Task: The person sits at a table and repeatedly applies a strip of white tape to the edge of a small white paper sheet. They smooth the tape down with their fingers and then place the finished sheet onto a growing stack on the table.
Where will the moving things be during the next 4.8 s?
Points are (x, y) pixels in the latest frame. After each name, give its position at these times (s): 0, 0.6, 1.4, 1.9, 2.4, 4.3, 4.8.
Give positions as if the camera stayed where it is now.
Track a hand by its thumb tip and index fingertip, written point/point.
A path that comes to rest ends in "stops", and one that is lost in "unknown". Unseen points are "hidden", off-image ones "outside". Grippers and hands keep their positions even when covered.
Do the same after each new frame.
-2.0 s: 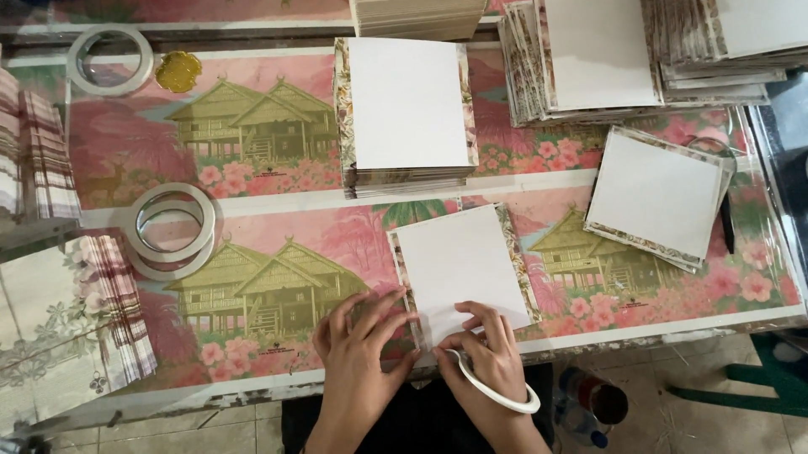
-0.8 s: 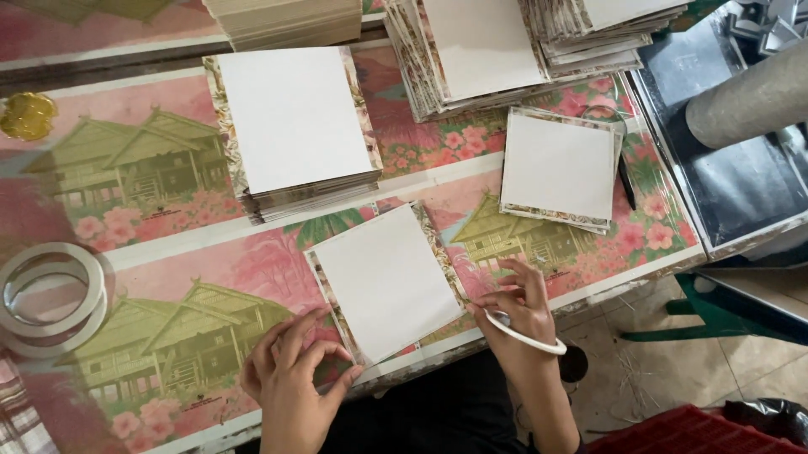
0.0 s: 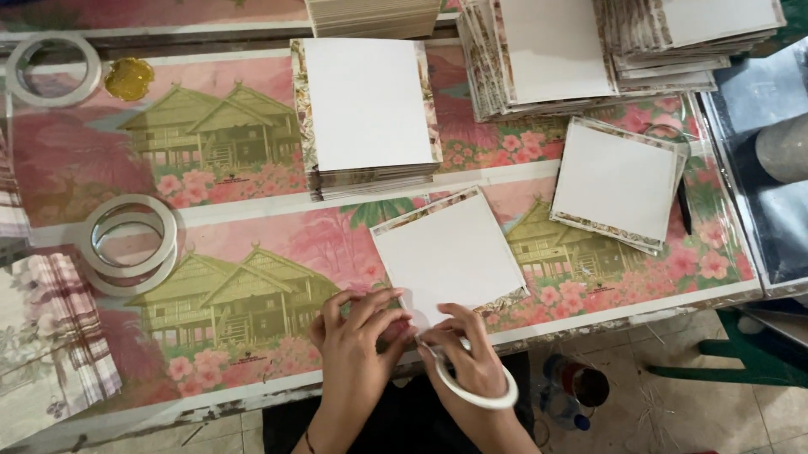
white tape roll: (476, 376) (506, 373) (555, 336) (585, 319) (549, 341) (629, 260) (446, 215)
white sheet with floral borders: (448, 260) (447, 263) (443, 263) (442, 264) (427, 259) (625, 173) (618, 178)
left hand: (412, 326)/(409, 316) (415, 344)/(411, 323) (423, 343)/(407, 325) (422, 344)/(408, 325) (414, 323)/(397, 292) unknown
right hand: (426, 346)/(428, 332) (449, 338)/(450, 338) (490, 318)/(497, 308) (530, 292)/(534, 293) (499, 314)/(504, 317) (582, 208)/(620, 178) (409, 168)/(399, 154)

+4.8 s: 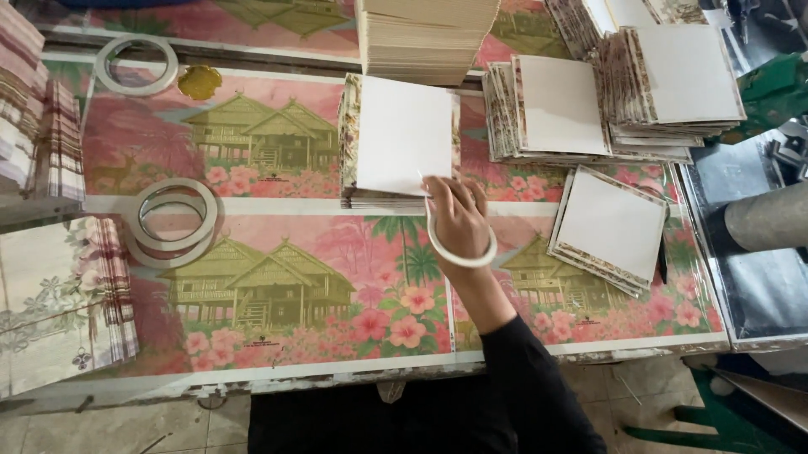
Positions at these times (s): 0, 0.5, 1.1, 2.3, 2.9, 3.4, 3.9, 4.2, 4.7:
white tape roll: (462, 240) (450, 221) (497, 362) (469, 372) (541, 356) (514, 383) (467, 384) (487, 401) (491, 377)
white sheet with floral borders: (404, 136) (407, 136) (428, 272) (430, 271) (433, 273) (445, 278) (455, 275) stops
right hand: (434, 196)/(429, 182) (415, 196)/(413, 162) (442, 332)/(442, 307) (415, 334)/(418, 319) (495, 326)/(498, 327) (474, 363)/(477, 358) (426, 351)/(428, 348) (437, 374)/(433, 345) (443, 342)/(444, 345)

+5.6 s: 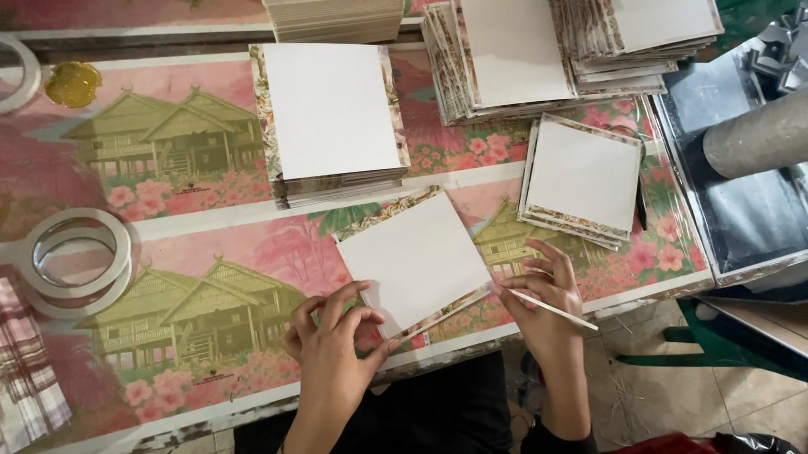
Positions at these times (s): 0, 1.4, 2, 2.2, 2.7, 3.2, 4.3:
white tape roll: (554, 310) (459, 380) (461, 358) (506, 324) (532, 304) (476, 373) (454, 401)
left hand: (396, 345)/(380, 329) (380, 345)/(373, 321) (385, 349)/(376, 330) (387, 349)/(376, 334) (386, 349)/(375, 334) (342, 301)/(323, 273) (377, 340)/(367, 316)
right hand: (498, 286)/(501, 284) (405, 350)/(405, 343) (402, 340)/(403, 323) (445, 321)/(474, 262) (482, 284)/(488, 287) (429, 355)/(432, 352) (401, 363)/(394, 351)

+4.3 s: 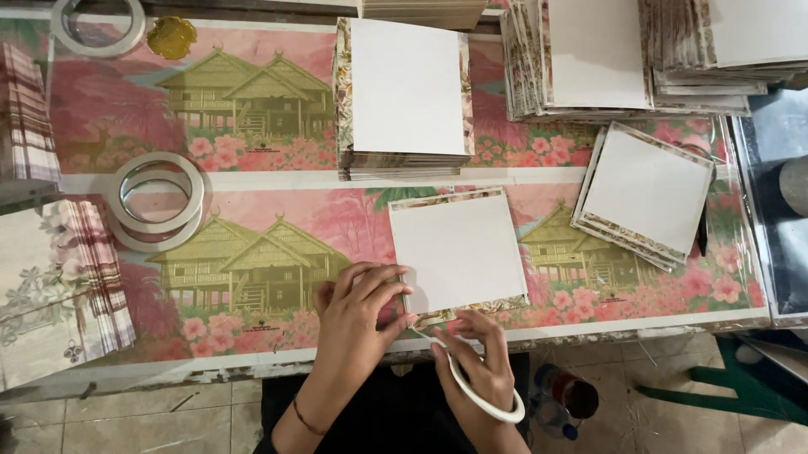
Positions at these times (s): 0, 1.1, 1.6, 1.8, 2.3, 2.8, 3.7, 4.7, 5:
white tape roll: (486, 388) (491, 352) (589, 333) (576, 331) (537, 358) (556, 381) (728, 349) (534, 366) (476, 369)
white sheet with floral borders: (457, 255) (454, 252) (451, 257) (450, 255) (432, 253) (432, 257) (610, 257) (652, 191) (652, 191)
white sheet with floral borders: (405, 87) (405, 87) (405, 87) (405, 87) (405, 87) (405, 87) (405, 87) (431, 264) (430, 264)
left hand: (414, 319)/(409, 293) (413, 323)/(407, 313) (411, 324)/(404, 313) (411, 323)/(405, 313) (387, 307)/(376, 278) (484, 326)/(482, 287) (441, 276)/(445, 249) (421, 329)/(423, 308) (385, 331)/(379, 320)
right hand: (438, 343)/(432, 331) (436, 318)/(439, 312) (531, 300)/(537, 301) (525, 301)/(533, 303) (496, 317)/(500, 316) (516, 332)/(515, 331) (689, 306)/(714, 295) (482, 320)/(481, 315) (418, 338)/(417, 339)

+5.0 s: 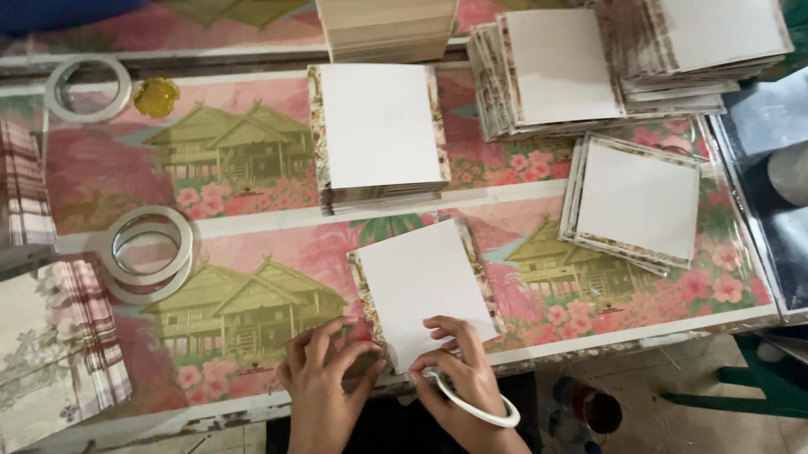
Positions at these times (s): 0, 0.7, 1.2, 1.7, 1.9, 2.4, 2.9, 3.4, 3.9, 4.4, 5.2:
white tape roll: (476, 399) (491, 391) (561, 361) (533, 384) (506, 412) (480, 405) (503, 426) (506, 396) (523, 393) (606, 379) (505, 407)
white sheet with floral borders: (424, 293) (422, 297) (420, 295) (436, 285) (458, 301) (473, 288) (476, 290) (472, 290) (472, 290) (471, 290) (475, 282)
left hand: (384, 365)/(377, 354) (393, 376)/(378, 359) (386, 379)/(375, 363) (371, 336)/(350, 321) (413, 347)/(397, 326) (423, 348)/(430, 324) (429, 359)/(429, 319) (428, 360)/(421, 353) (426, 363)/(419, 344) (426, 364)/(417, 351) (450, 347)/(448, 343)
right hand: (416, 370)/(415, 371) (427, 361)/(428, 348) (500, 331)/(502, 330) (484, 361)/(486, 357) (462, 391)/(461, 394) (428, 368)/(425, 346) (453, 383)/(452, 373) (456, 351)/(457, 355) (463, 359)/(467, 344) (544, 336)/(550, 336) (461, 365)/(462, 364)

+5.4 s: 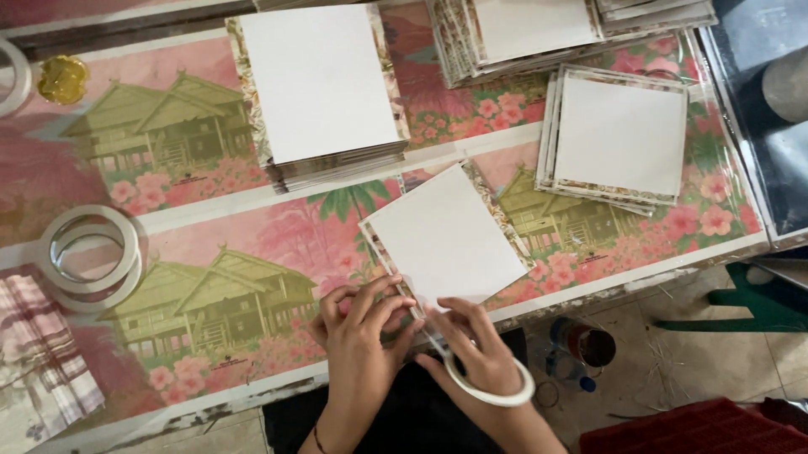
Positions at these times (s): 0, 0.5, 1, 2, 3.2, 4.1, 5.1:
white tape roll: (489, 377) (507, 373) (504, 345) (612, 292) (549, 348) (530, 368) (632, 285)
white sheet with floral borders: (444, 243) (446, 246) (444, 246) (445, 243) (471, 247) (473, 236) (472, 230)
left hand: (421, 321)/(411, 306) (424, 335)/(410, 304) (416, 343)/(419, 325) (419, 334)/(405, 324) (400, 281)/(394, 270) (444, 321)/(431, 294) (455, 322)/(437, 310)
right hand: (420, 354)/(425, 310) (449, 335)/(449, 330) (448, 324)/(453, 322) (542, 271)/(546, 262) (494, 325)/(501, 337) (473, 325)/(471, 321) (564, 264)/(565, 260)

